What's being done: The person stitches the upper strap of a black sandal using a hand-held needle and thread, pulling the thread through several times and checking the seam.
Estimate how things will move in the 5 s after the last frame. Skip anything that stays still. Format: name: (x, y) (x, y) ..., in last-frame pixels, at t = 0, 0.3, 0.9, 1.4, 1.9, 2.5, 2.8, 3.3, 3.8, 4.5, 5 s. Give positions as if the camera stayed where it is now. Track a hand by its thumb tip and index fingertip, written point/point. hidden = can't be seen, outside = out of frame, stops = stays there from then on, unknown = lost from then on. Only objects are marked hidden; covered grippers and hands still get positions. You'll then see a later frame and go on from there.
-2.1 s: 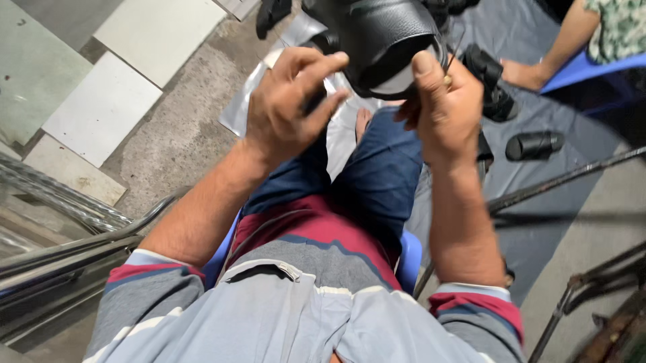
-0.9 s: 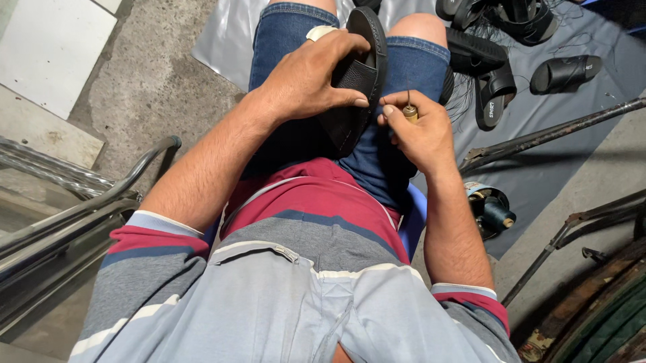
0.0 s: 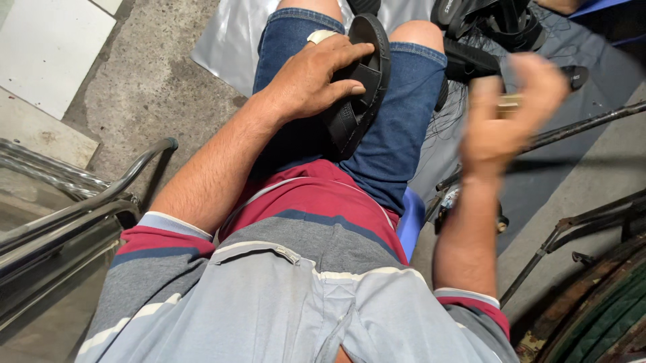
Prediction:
black slide sandal: (360, 86) (359, 87) (360, 87) (360, 87) (359, 88) (348, 88) (342, 88) (346, 90) (351, 86) (415, 75) outside
brass-handled stitching needle: (508, 103) (411, 100) (395, 132) (397, 125) (606, 206) (385, 134) (378, 131) (367, 148) (363, 171) (501, 61) (472, 88)
left hand: (359, 89)/(371, 46) (361, 90)/(372, 47) (360, 89)/(371, 46) (360, 89)/(372, 46) (359, 89)/(370, 56) (348, 63)/(348, 61) (342, 62)/(342, 60) (347, 66)/(347, 62) (348, 90)/(353, 72) (372, 120)/(377, 108) (387, 43)/outside
right hand: (491, 79)/(517, 59) (397, 85)/(410, 65) (389, 119)/(391, 100) (392, 116)/(390, 100) (628, 204)/(601, 208) (372, 129)/(378, 109) (362, 124)/(365, 120) (358, 148)/(349, 137) (339, 169)/(341, 160) (464, 51)/(477, 35) (450, 47)/outside

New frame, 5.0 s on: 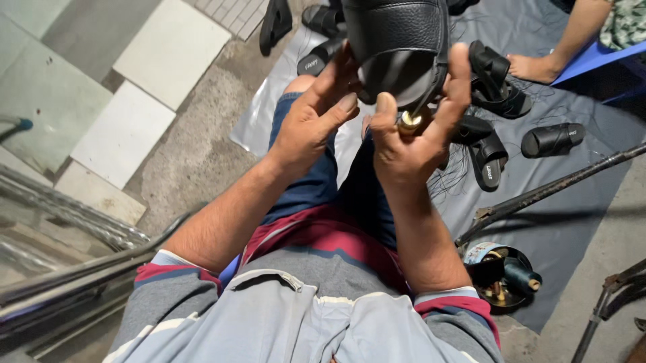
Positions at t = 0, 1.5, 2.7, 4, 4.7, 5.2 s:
black slide sandal: (396, 45) (384, 42) (346, 155) (353, 146) stops
brass-handled stitching needle: (410, 121) (395, 132) (395, 113) (401, 146) (404, 100) (420, 139)
left hand: (353, 100)/(346, 46) (343, 71)/(323, 27) (347, 146)/(345, 136) (356, 148)/(363, 118) (356, 147)/(362, 117) (366, 150)/(358, 118)
right hand: (388, 96)/(464, 55) (375, 108)/(449, 66) (372, 109)/(373, 126) (386, 158)/(378, 159) (384, 97)/(381, 98) (418, 117)/(415, 120)

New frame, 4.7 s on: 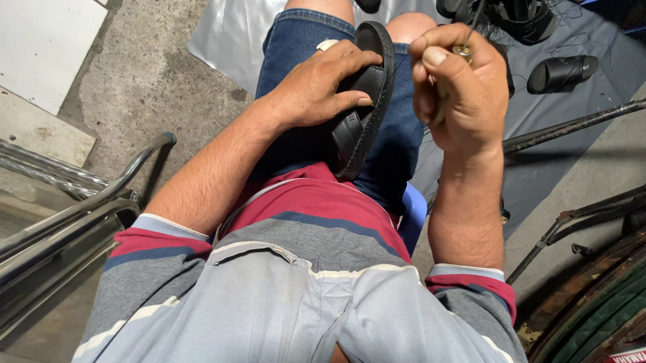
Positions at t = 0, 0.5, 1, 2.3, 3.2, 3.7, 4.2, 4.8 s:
brass-handled stitching needle: (460, 54) (462, 109) (496, 100) (402, 130) (403, 128) (399, 124) (406, 131) (403, 129)
left hand: (368, 102)/(381, 60) (383, 109)/(375, 59) (381, 107)/(376, 59) (377, 71)/(374, 66) stops
right hand: (433, 46)/(424, 45) (467, 77)/(461, 79) (476, 84)/(475, 75) (390, 122)/(392, 96) (392, 120)/(400, 91) (388, 118)/(393, 88) (398, 120)/(407, 89) (394, 119)/(396, 92)

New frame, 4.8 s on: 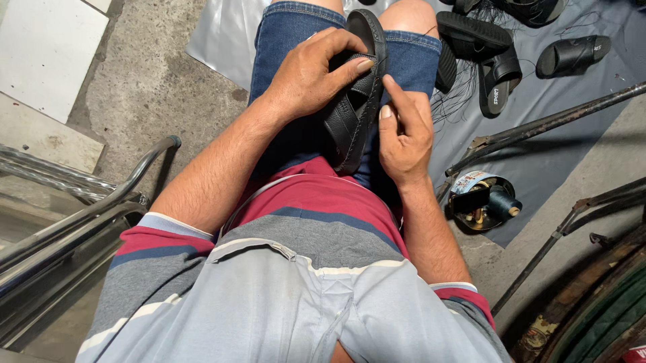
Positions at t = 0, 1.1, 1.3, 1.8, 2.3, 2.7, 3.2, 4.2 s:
brass-handled stitching needle: (398, 119) (469, 144) (420, 108) (426, 116) (443, 126) (497, 140) (434, 130) (464, 123)
left hand: (368, 63)/(365, 56) (367, 65)/(367, 55) (366, 77)/(370, 52) (363, 87)/(372, 49) (363, 87)/(371, 50) (360, 92)/(369, 50) (360, 96)/(371, 51) (360, 130)/(356, 53)
right hand: (389, 109)/(388, 81) (451, 133)/(450, 138) (407, 97)/(412, 74) (401, 106)/(394, 102) (471, 79)/(449, 102) (548, 106)/(511, 114) (422, 112)/(427, 94) (435, 96)/(432, 93)

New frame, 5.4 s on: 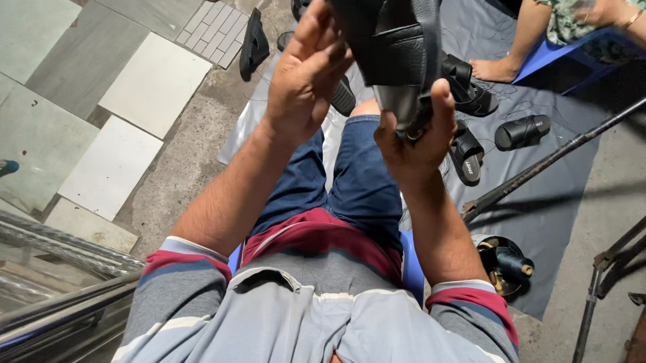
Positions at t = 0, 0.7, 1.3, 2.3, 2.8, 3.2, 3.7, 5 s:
black slide sandal: (394, 55) (399, 68) (386, 65) (392, 71) (388, 69) (418, 69) (475, 75) (339, 147)
brass-handled stitching needle: (412, 131) (418, 134) (389, 134) (394, 131) (397, 127) (411, 127) (451, 126) (387, 156)
left hand: (346, 48)/outside (374, 86)/(335, 7) (329, 64)/(324, 9) (337, 64)/(343, 11) (338, 61)/(339, 12) (359, 51)/(376, 11) (394, 70)/(407, 27) (336, 153)/(331, 140)
right hand: (388, 117)/(444, 90) (398, 110)/(459, 78) (362, 106)/(448, 60) (373, 105)/(453, 59) (375, 102)/(453, 56) (388, 101)/(485, 63) (437, 93)/(541, 64) (365, 153)/(362, 151)

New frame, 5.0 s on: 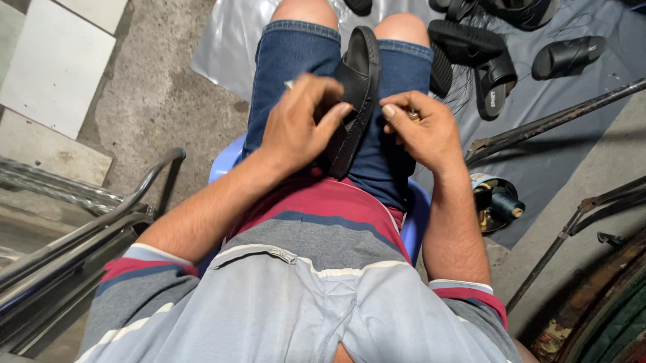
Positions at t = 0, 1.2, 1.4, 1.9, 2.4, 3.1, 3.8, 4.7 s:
black slide sandal: (353, 101) (349, 90) (349, 90) (350, 92) (345, 96) (346, 98) (362, 84) (364, 89)
brass-handled stitching needle: (414, 116) (408, 100) (411, 104) (406, 108) (406, 111) (433, 131) (426, 97) (420, 94)
left hand: (349, 113)/(344, 94) (259, 89)/(263, 99) (324, 113)/(315, 109) (335, 120)/(326, 106) (331, 127)/(346, 109) (254, 120)/(256, 121) (371, 109)/(371, 61) (379, 114)/(379, 54)
right hand: (386, 109)/(382, 104) (384, 90)/(381, 87) (386, 95)/(384, 90) (381, 103)/(379, 96) (379, 105)/(378, 97) (416, 119)/(410, 99) (404, 104)/(386, 82) (400, 104)/(388, 83)

